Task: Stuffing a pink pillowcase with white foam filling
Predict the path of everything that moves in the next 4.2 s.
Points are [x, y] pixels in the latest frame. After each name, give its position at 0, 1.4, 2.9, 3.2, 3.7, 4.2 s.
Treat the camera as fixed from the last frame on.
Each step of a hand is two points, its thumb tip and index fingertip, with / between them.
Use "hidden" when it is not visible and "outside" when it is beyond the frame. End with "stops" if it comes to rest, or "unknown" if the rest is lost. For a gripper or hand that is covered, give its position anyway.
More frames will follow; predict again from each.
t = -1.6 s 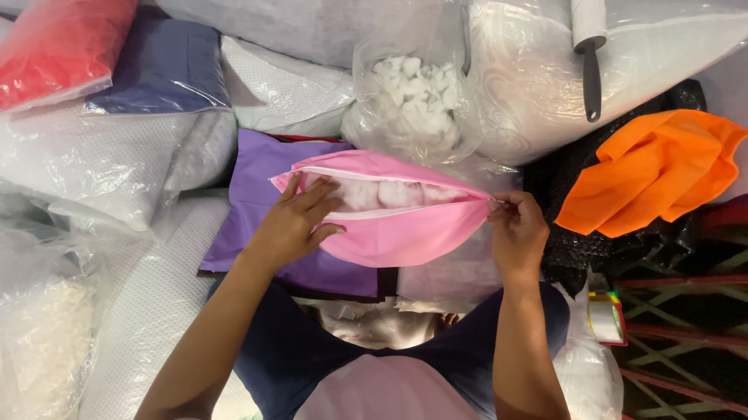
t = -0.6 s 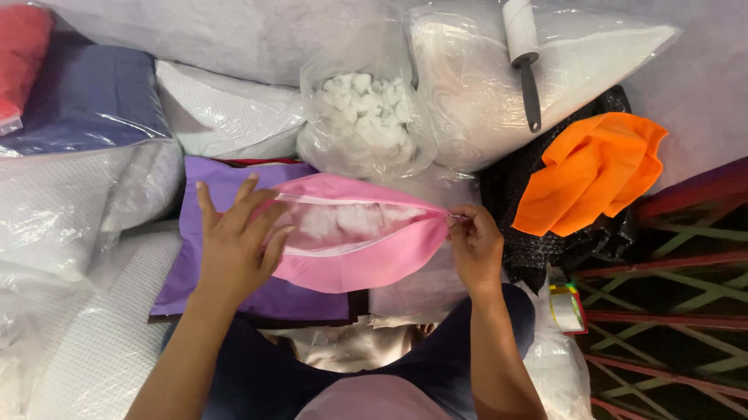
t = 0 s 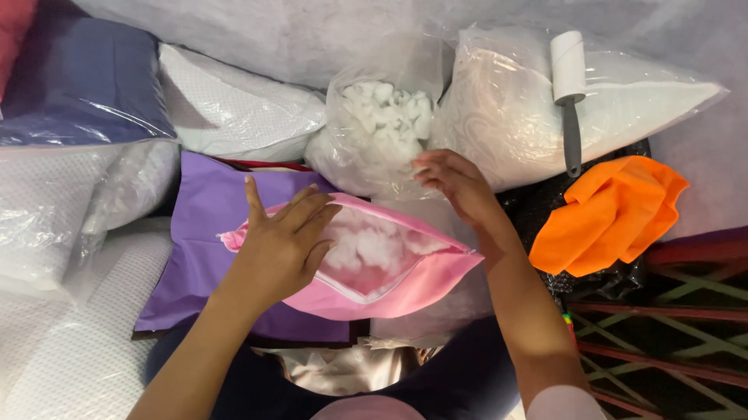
pink zippered pillowcase: [362, 257] [351, 262] [346, 251] stops
handful of white foam filling: hidden hidden hidden [413, 103] [409, 93] [416, 76]
left hand: [329, 241]/[336, 208] [330, 295]/[337, 296] [334, 296]/[329, 295] [338, 299]/[336, 296] [342, 296]/[340, 293] [337, 293]/[339, 289]
right hand: [436, 166]/[423, 157] [406, 95]/[414, 88] [412, 130]/[409, 129] [407, 118]/[421, 101] [408, 105]/[414, 101] [409, 96]/[412, 80]

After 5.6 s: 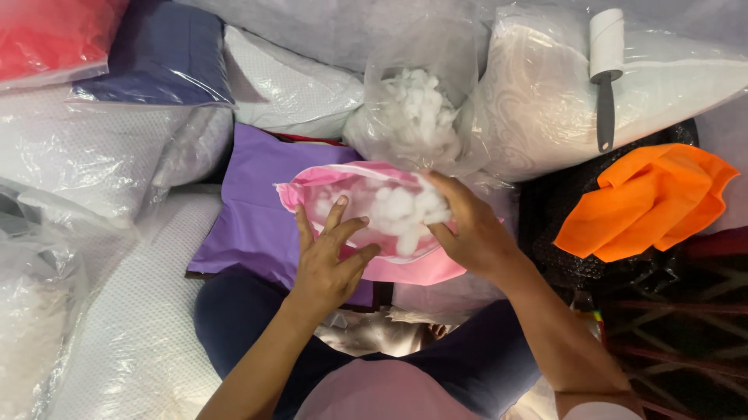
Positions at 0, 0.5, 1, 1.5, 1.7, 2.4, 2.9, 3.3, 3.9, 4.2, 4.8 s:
pink zippered pillowcase: [386, 222] [395, 223] [401, 216] [403, 224] [406, 224] [406, 222] [398, 218] [400, 221] [394, 222] [389, 222] [396, 219]
left hand: [372, 248]/[377, 247] [388, 256]/[387, 252] [384, 243]/[381, 234] [387, 253]/[384, 233] [406, 268]/[408, 233] [402, 256]/[407, 223] [398, 254]/[408, 217] [400, 253]/[420, 223] [398, 254]/[402, 226] [394, 254]/[393, 225] [365, 249]/[368, 205]
right hand: [430, 225]/[426, 175] [410, 247]/[413, 234] [436, 222]/[443, 224] [440, 247]/[436, 245] [447, 248]/[444, 251] [426, 251]/[424, 238] [476, 243]/[483, 240] [449, 274]/[455, 235] [457, 249]/[453, 236] [458, 253]/[441, 244] [456, 250]/[448, 219]

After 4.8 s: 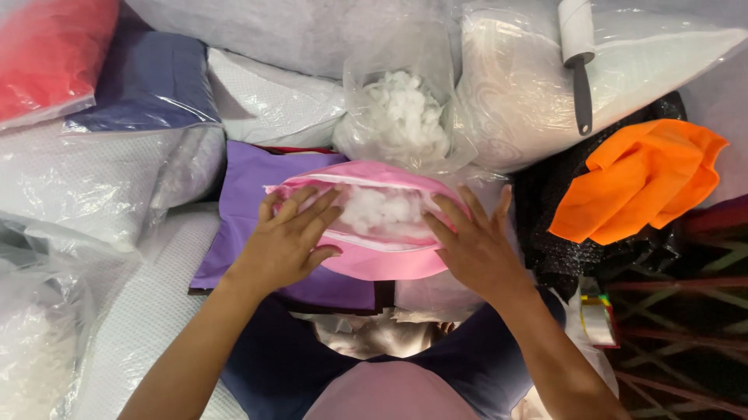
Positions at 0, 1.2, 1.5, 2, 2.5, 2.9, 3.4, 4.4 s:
pink zippered pillowcase: [372, 218] [367, 215] [359, 209] [361, 203] [367, 211] [368, 211] [361, 215] [366, 221]
left hand: [343, 249]/[340, 207] [288, 196]/[287, 189] [264, 181]/[261, 169] [256, 181]/[259, 169] [287, 211]/[287, 183] [286, 210]/[286, 173] [259, 181]/[270, 183] [271, 193]/[253, 172]
right hand: [436, 244]/[423, 214] [334, 246]/[309, 219] [323, 231]/[305, 214] [321, 236]/[301, 213] [318, 232]/[297, 213] [318, 225]/[297, 208] [331, 248]/[323, 213] [476, 227]/[470, 229]

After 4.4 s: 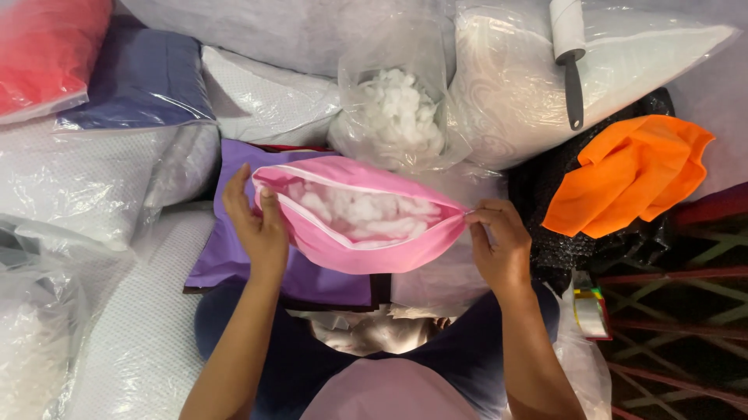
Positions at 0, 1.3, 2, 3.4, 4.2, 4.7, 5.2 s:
pink zippered pillowcase: [362, 215] [369, 209] [368, 215] [374, 209] [378, 219] stops
left hand: [267, 188]/[249, 167] [381, 241]/[379, 221] [332, 226]/[324, 216] [386, 250]/[404, 228] [297, 198]/[294, 190] [266, 170]/[261, 174] [285, 182]/[282, 187]
right hand: [471, 219]/[466, 221] [411, 237]/[408, 225] [393, 233]/[384, 217] [480, 218]/[477, 216] [490, 211]/[474, 207] [496, 202]/[479, 206] [345, 268]/[333, 235]

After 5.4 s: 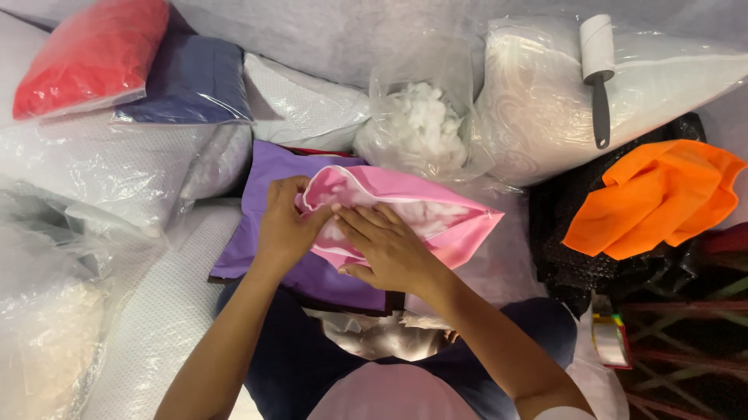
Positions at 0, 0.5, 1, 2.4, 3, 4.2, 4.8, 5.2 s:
pink zippered pillowcase: [395, 222] [392, 224] [401, 225] [376, 232] [385, 227] [383, 230] [378, 226] [385, 233]
left hand: [337, 206]/[309, 187] [317, 214]/[309, 189] [342, 210]/[322, 199] [293, 177]/[281, 181] [327, 252]/[323, 218] [302, 234]/[286, 197] [310, 212]/[283, 191] [353, 227]/[289, 168]
right hand: [338, 268]/[335, 219] [395, 240]/[389, 227] [409, 245]/[403, 237] [481, 235]/[477, 234] [478, 236]/[482, 235] [336, 264]/[329, 224] [390, 256]/[387, 238] [451, 248]/[454, 240]

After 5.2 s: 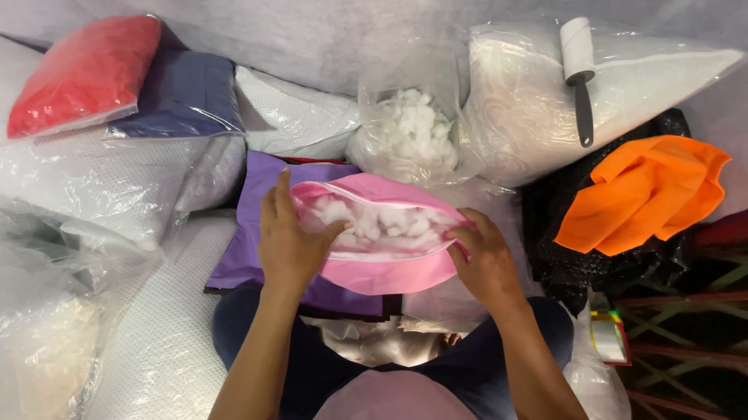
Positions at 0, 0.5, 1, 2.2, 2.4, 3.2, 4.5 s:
pink zippered pillowcase: [381, 232] [383, 234] [391, 236] [374, 228] [372, 226] [371, 227] [358, 232]
left hand: [349, 227]/[285, 172] [336, 220]/[293, 173] [327, 218]/[313, 199] [314, 204]/[285, 190] [301, 188]/[289, 186] [276, 176]/[276, 173] [294, 227]/[292, 205]
right hand: [448, 244]/[450, 237] [455, 242]/[458, 236] [413, 271]/[400, 255] [462, 236]/[461, 237] [467, 234]/[464, 232] [480, 235]/[472, 235] [462, 235]/[464, 233]

